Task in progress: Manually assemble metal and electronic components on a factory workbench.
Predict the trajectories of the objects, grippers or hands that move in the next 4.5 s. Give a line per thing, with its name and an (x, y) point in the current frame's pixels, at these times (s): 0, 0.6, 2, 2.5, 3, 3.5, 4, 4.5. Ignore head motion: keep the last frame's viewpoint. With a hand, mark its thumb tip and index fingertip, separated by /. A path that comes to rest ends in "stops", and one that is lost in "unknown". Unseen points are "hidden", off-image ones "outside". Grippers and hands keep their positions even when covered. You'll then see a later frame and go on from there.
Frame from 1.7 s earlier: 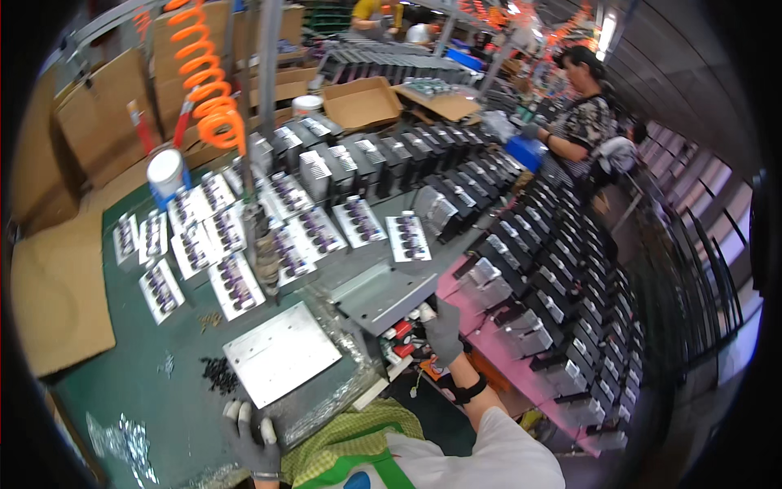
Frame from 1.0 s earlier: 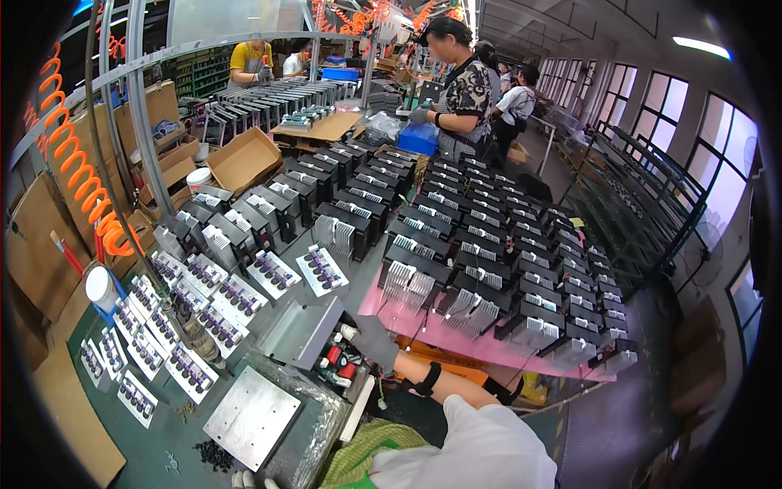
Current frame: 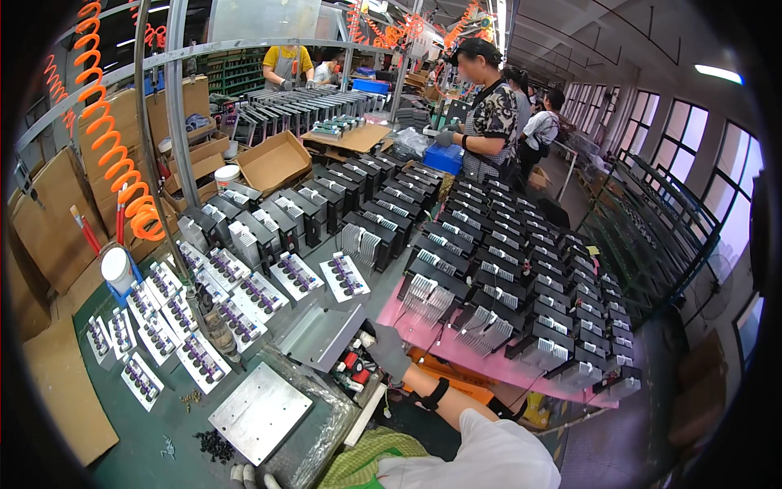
black electronic unit with silver base plate: (336, 347) (339, 347) (339, 350) (344, 350) (361, 349) (350, 350) (344, 350) (334, 348)
right hand: (360, 334)/(359, 321) (362, 332)/(363, 322) (361, 336)/(362, 320) (368, 331)/(370, 326) (402, 324)/(371, 324) (379, 329)/(370, 330) (381, 334)/(371, 331) (372, 335)/(368, 325)

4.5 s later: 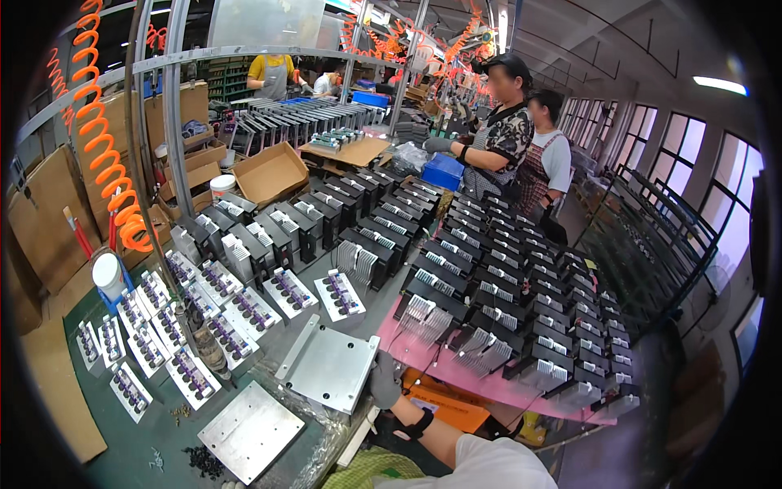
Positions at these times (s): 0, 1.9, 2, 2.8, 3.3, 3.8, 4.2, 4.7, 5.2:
black electronic unit with silver base plate: (328, 368) (348, 366) (347, 367) (334, 372) (340, 373) (346, 372) stops
left hand: outside/(239, 487) (380, 447)/(324, 410) stops
right hand: (368, 356)/(363, 345) (390, 349)/(369, 348) (387, 350)/(368, 349) (364, 361)/(361, 348) (367, 362)/(364, 351) (386, 357)/(362, 350) (392, 357)/(364, 349) (393, 355)/(365, 348) (379, 359)/(366, 351)

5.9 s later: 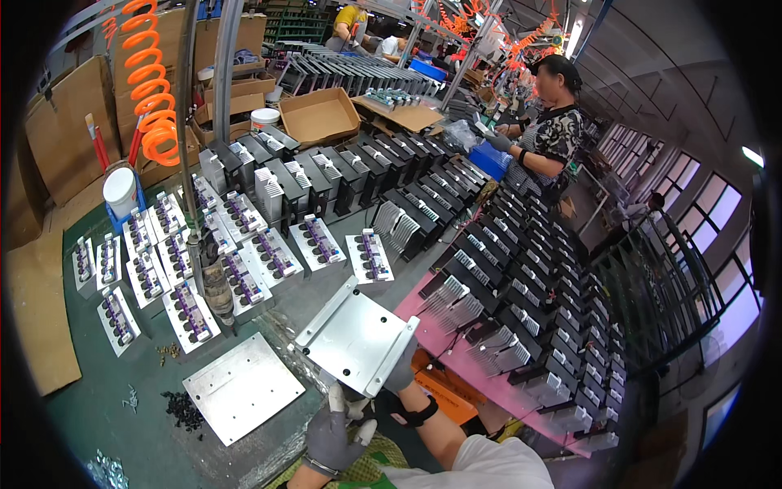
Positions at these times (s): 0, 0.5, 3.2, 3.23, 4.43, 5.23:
left hand: (371, 424)/(330, 383) (370, 423)/(329, 383) (354, 423)/(312, 386) (353, 423)/(313, 388) (344, 419)/(322, 398) (345, 420)/(324, 399)

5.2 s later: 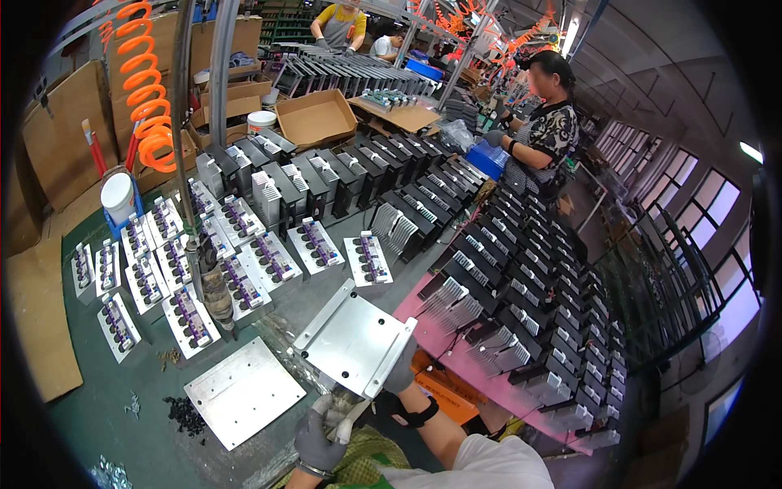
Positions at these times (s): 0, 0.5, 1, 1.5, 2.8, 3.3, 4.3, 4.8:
black electronic unit with silver base plate: (354, 345) (365, 343) (360, 335) (386, 320) (391, 325) (426, 310) (594, 255) (567, 262)
left hand: (347, 421)/(327, 400) (353, 418)/(333, 397) (352, 424)/(334, 403) (276, 458)/(255, 443) (246, 456)/(230, 441) (245, 456)/(228, 440) (237, 460)/(228, 446) (242, 464)/(228, 448)
right hand: (400, 336)/(376, 327) (408, 330)/(382, 320) (394, 331)/(388, 319) (410, 320)/(396, 311) (425, 304)/(403, 296) (465, 300)/(439, 286) (603, 235)/(604, 232) (570, 245)/(569, 237)

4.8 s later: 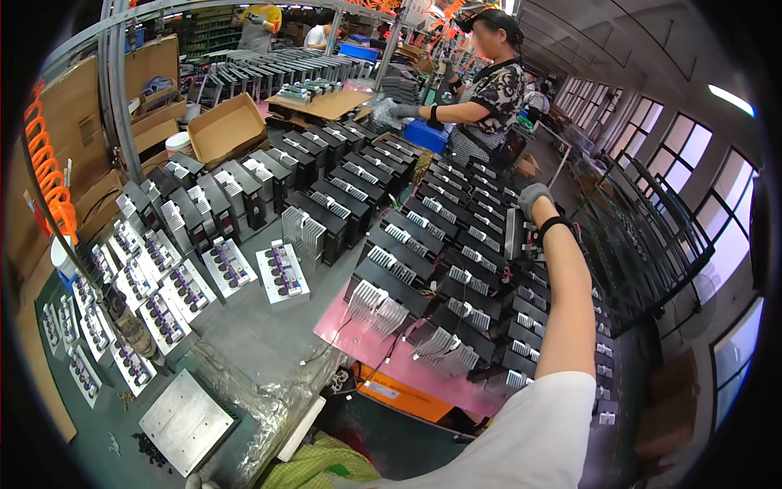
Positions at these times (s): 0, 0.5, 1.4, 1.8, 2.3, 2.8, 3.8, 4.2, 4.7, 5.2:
black electronic unit with silver base plate: (528, 232) (519, 227) (514, 266) stops
left hand: (209, 488)/(193, 475) (213, 488)/(195, 475) (217, 483)/(202, 471) (221, 483)/(205, 474) outside outside/(188, 488) (186, 484)/(179, 474) (185, 484)/(179, 473) (188, 478)/(180, 466) (183, 478)/(175, 465)
right hand: (528, 213)/(526, 204) (518, 204)/(519, 193) (491, 185)/(495, 160) (326, 406)/(337, 401) outside (219, 439)/(222, 427) (333, 199)/(329, 190) (396, 155)/(412, 140) (455, 149)/(453, 142) (437, 178)/(439, 177)

